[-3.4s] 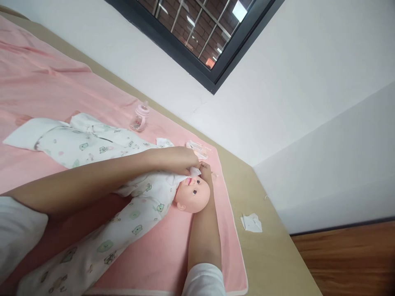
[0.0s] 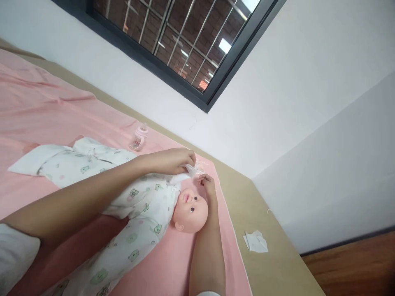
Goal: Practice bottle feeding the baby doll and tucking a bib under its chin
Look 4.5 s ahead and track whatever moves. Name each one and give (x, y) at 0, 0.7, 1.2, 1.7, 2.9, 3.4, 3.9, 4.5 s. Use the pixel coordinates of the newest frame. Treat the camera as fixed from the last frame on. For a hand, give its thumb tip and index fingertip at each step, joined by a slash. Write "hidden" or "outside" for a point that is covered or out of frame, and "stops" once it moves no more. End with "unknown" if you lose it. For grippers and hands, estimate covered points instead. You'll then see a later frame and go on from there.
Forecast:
white tissue: (192, 170) (187, 161) (203, 169) (197, 164) stops
baby bottle with pink handles: (139, 137) (139, 137) (139, 137) (139, 137) (139, 137) (142, 136) (144, 135) (185, 154)
clear bottle cap: (211, 190) (211, 190) (211, 190) (211, 190) hidden hidden hidden (224, 157)
left hand: (182, 168)/(186, 175) (181, 159)/(178, 165) (163, 137)/(169, 125) (138, 127)/(134, 124) unknown
right hand: (200, 173)/(198, 173) (187, 164)/(186, 157) (210, 166)/(215, 167) (205, 159)/(202, 157) (209, 189)/(219, 184) unknown

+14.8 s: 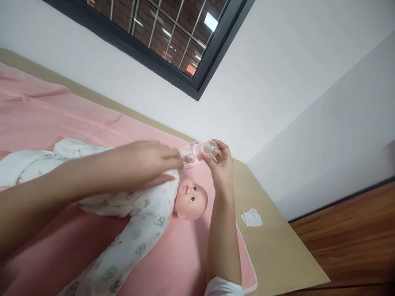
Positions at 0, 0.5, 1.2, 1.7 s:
baby bottle with pink handles: (194, 153) (175, 155) (170, 157) (168, 156)
clear bottle cap: (210, 149) (194, 151) (189, 154) (187, 154)
left hand: (174, 174)/(182, 170) (169, 165)/(185, 139) (160, 163)/(176, 156) (160, 162)/(173, 157)
right hand: (203, 152)/(213, 141) (179, 158)/(194, 137) (178, 161)/(186, 136) (174, 160)/(183, 140)

